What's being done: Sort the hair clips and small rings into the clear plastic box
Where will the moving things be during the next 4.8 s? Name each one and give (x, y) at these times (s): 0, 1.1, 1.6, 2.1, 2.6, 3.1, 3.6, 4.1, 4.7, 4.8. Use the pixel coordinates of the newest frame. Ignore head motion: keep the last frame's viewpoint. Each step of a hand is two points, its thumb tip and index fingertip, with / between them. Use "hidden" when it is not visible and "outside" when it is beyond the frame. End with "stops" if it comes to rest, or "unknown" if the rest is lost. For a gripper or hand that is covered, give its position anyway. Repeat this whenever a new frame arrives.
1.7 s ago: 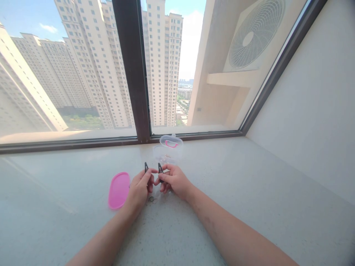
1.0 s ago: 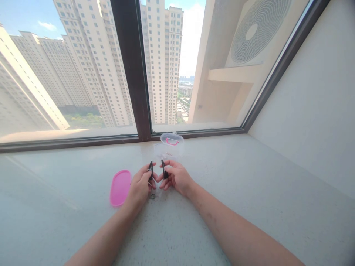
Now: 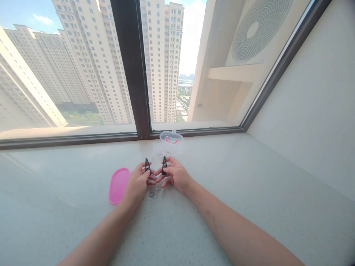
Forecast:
black snap hair clip: (148, 166) (152, 166) (154, 167) (154, 168) (154, 168) (155, 167) (155, 168) (152, 165) stops
left hand: (153, 170)/(153, 164) (156, 170)/(157, 169) (158, 172)/(158, 169) (156, 168)/(158, 172) (156, 168)/(158, 171) (156, 167)/(158, 172) (157, 168)/(159, 171) (157, 169)/(156, 167) stops
right hand: (163, 170)/(163, 163) (163, 168)/(163, 163) (163, 170)/(162, 165) (164, 165)/(162, 166) (164, 165)/(162, 167) (163, 165)/(161, 166) (162, 169)/(162, 168) (162, 170)/(162, 166) (161, 166)/(160, 169) (161, 166)/(161, 170)

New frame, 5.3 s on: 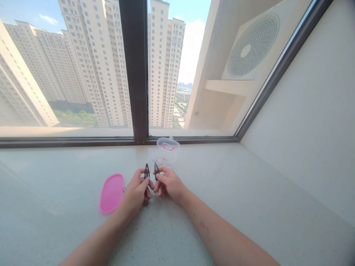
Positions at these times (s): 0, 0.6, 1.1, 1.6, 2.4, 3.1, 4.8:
left hand: (152, 177)/(150, 174) (153, 178)/(152, 176) (153, 178)/(153, 178) (154, 179)/(155, 179) (155, 182)/(156, 185) unknown
right hand: (155, 175)/(154, 175) (156, 175)/(155, 175) (156, 176)/(155, 176) (156, 175)/(156, 177) (156, 179)/(155, 182) (154, 179)/(153, 182) (152, 176)/(152, 177)

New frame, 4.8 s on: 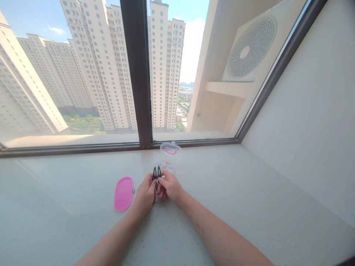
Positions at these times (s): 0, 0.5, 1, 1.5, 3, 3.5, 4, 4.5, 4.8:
black snap hair clip: (159, 172) (159, 172) (158, 172) (159, 172) (167, 174) (170, 173) (170, 173) (170, 172) (168, 172)
right hand: (157, 178)/(157, 179) (156, 178)/(157, 179) (156, 177)/(156, 179) (157, 177)/(157, 178) (165, 177)/(166, 179) (167, 178)/(168, 179) (168, 178)/(168, 180) (168, 176)/(168, 177) (166, 177)/(165, 178)

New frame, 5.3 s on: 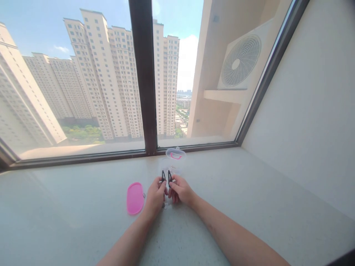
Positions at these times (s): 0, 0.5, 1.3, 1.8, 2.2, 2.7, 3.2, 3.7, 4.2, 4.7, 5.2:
black snap hair clip: (163, 177) (161, 179) (157, 191) (156, 186) (160, 184) stops
black snap hair clip: (170, 177) (170, 179) (165, 198) (165, 190) (169, 184) stops
left hand: (167, 181)/(167, 183) (164, 184)/(164, 190) (161, 197)/(161, 203) (160, 192)/(159, 194) (164, 190)/(164, 192) (163, 189)/(164, 191) (165, 189)/(165, 190) (164, 189)/(164, 191) (164, 190)/(165, 193) stops
right hand: (169, 182)/(168, 183) (167, 186)/(167, 187) (164, 207)/(164, 206) (163, 199)/(166, 200) (166, 191)/(168, 192) stops

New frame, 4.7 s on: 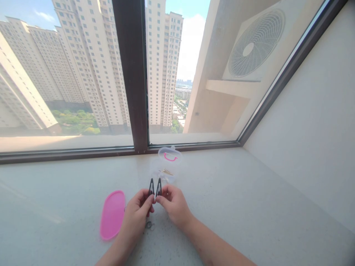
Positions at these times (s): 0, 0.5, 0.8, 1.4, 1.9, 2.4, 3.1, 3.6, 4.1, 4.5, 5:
black snap hair clip: (151, 187) (151, 187) (152, 187) (151, 186) (150, 186) (153, 188) (157, 189) (158, 191) (152, 195) (153, 198) (153, 194)
black snap hair clip: (159, 188) (159, 187) (159, 188) (159, 187) (159, 187) (156, 192) (158, 189) (159, 191) (152, 194) (153, 198) (153, 194)
left hand: (155, 195)/(155, 198) (154, 195)/(155, 199) (155, 195)/(155, 198) (154, 194)/(155, 197) (153, 194)/(154, 199) (154, 195)/(157, 197) (156, 198)/(160, 196) (156, 198)/(162, 199) (154, 195)/(157, 193) (147, 191)/(150, 191) (147, 191)/(150, 188)
right hand: (156, 198)/(157, 197) (157, 198)/(157, 197) (157, 198)/(157, 197) (157, 198)/(158, 197) (157, 198)/(157, 197) (153, 205)/(157, 205) (155, 200)/(163, 194) (154, 202)/(157, 204) (157, 200)/(161, 203) (157, 197)/(162, 199) (161, 192)/(160, 192)

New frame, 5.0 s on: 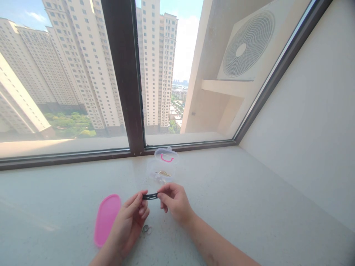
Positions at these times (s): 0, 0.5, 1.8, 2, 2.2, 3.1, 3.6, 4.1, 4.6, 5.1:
black snap hair clip: (150, 197) (177, 168) (167, 175) (165, 177) (166, 176) (166, 174) hidden hidden hidden hidden
black snap hair clip: (150, 197) (176, 168) (167, 175) stops
clear plastic box with pink handle: (164, 167) (164, 167) (164, 167) (164, 167) (164, 167) (164, 167) (164, 167) (164, 167) (167, 170) (148, 182)
pink oval plastic tray: (107, 220) (107, 220) (107, 220) (107, 220) (107, 220) (107, 220) (107, 220) (107, 220) (114, 225) (114, 225)
left hand: (144, 194)/(147, 190) (148, 198)/(153, 194) (151, 204)/(154, 205) (150, 203)/(154, 205) (150, 204)/(154, 205) (138, 197)/(144, 197) (126, 190)/(127, 190) (117, 195)/(112, 188) (111, 197)/(112, 201) (118, 195)/(114, 202)
right hand: (158, 193)/(158, 194) (183, 173)/(183, 173) (176, 178)/(172, 177) (175, 178)/(171, 177) (176, 177)/(174, 176) (174, 178)/(171, 176) (150, 231)/(146, 220) (174, 181)/(174, 170) (171, 181)/(167, 182) (163, 193)/(160, 194)

